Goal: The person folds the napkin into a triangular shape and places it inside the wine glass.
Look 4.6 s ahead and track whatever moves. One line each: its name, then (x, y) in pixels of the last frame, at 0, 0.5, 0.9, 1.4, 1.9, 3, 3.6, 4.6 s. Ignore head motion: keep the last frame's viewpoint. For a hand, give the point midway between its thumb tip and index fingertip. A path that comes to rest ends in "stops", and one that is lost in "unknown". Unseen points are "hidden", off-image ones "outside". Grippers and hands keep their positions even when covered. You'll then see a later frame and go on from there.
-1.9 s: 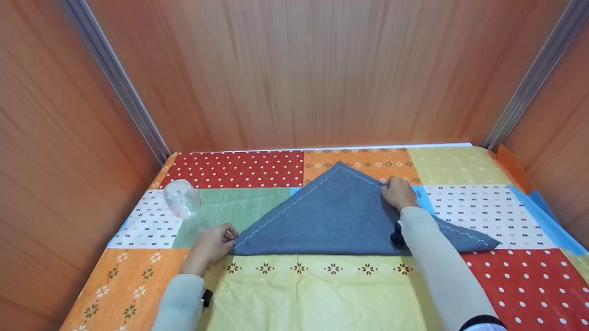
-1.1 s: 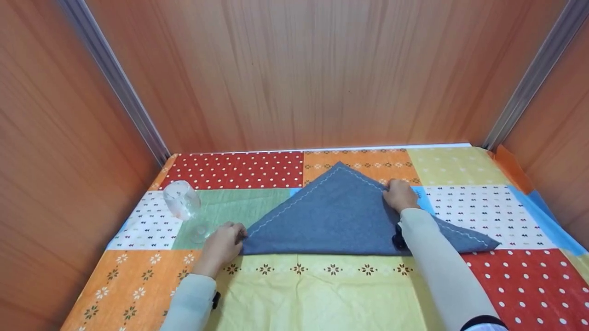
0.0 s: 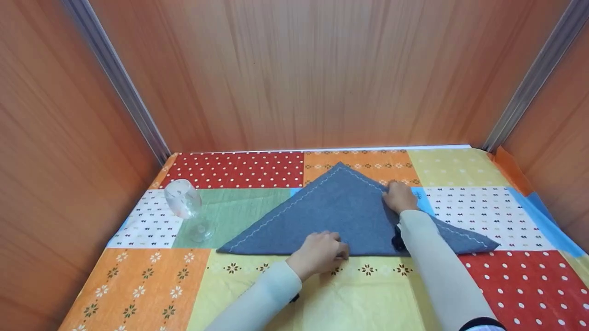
blue-gray cloth napkin: (348, 218) (348, 218) (348, 218) (349, 218) (352, 211) (352, 199) (352, 197) (353, 193)
left hand: (339, 258) (340, 253) (337, 250) (337, 248) (329, 236) (302, 219) (301, 211) (295, 198)
right hand: (382, 193) (384, 197) (386, 197) (393, 195) (396, 193) (399, 195) (399, 197) (404, 198)

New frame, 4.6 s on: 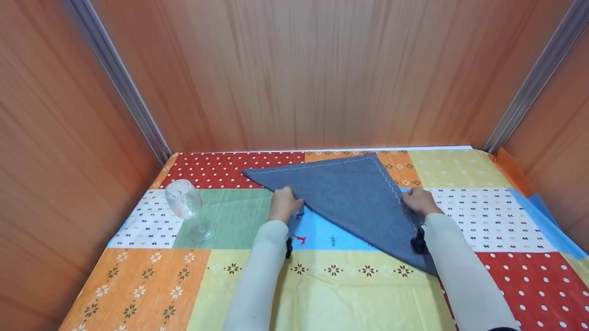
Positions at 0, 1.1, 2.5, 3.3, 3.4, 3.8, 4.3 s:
left hand: (296, 199) (305, 190) (312, 198) (330, 220) (329, 220) (318, 219) (310, 214)
right hand: (404, 199) (403, 201) (395, 211) (393, 208) (394, 208) (388, 215) (384, 222)

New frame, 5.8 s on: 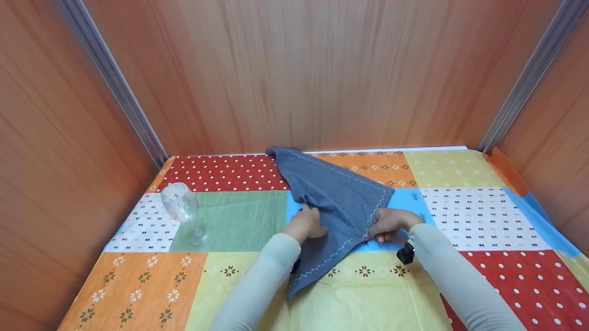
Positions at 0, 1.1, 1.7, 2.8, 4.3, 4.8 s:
left hand: (316, 220) (324, 236) (324, 236) (318, 236) (311, 228) (311, 228)
right hand: (368, 239) (382, 196) (385, 197) (390, 210) stops

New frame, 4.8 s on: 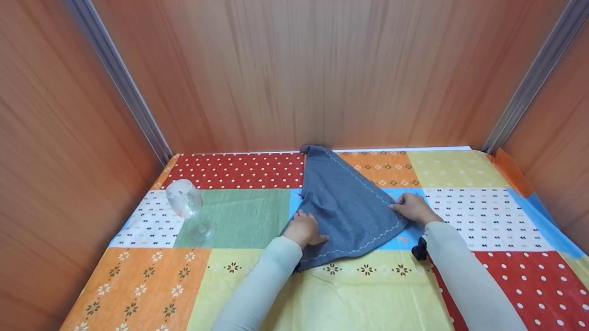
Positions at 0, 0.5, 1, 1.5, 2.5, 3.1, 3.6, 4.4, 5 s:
right hand: (390, 207) (393, 211) (397, 220) (401, 226) (402, 240) (400, 246) (397, 246) (396, 218) (399, 232)

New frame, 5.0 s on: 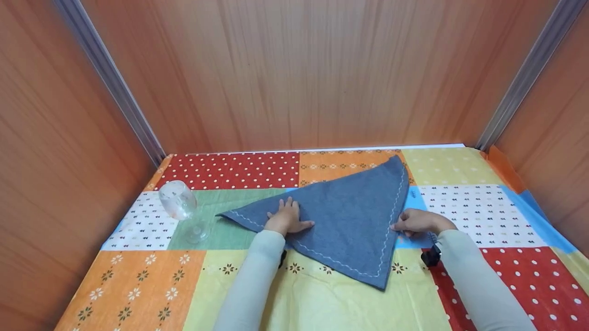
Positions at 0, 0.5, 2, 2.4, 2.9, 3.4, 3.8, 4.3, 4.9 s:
right hand: (395, 230) (394, 232) (394, 225) (394, 226) (397, 227) (395, 230) (395, 228) (407, 215) (412, 215)

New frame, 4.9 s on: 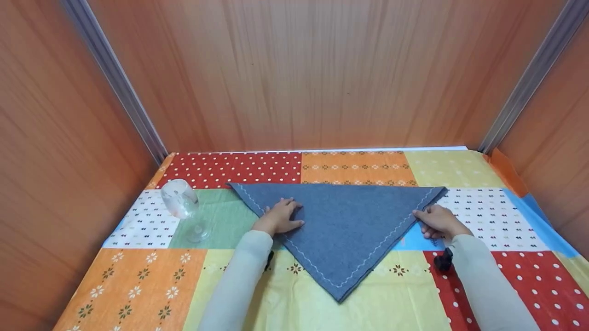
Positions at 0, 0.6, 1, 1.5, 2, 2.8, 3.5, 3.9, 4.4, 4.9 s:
left hand: (298, 214) (303, 225) (303, 220) (308, 231) (327, 274) (326, 277) (328, 272) (330, 272) (334, 277) (334, 277)
right hand: (414, 217) (414, 214) (414, 209) (414, 210) (414, 210) (407, 218) (368, 255) (356, 276) (346, 279) (344, 279)

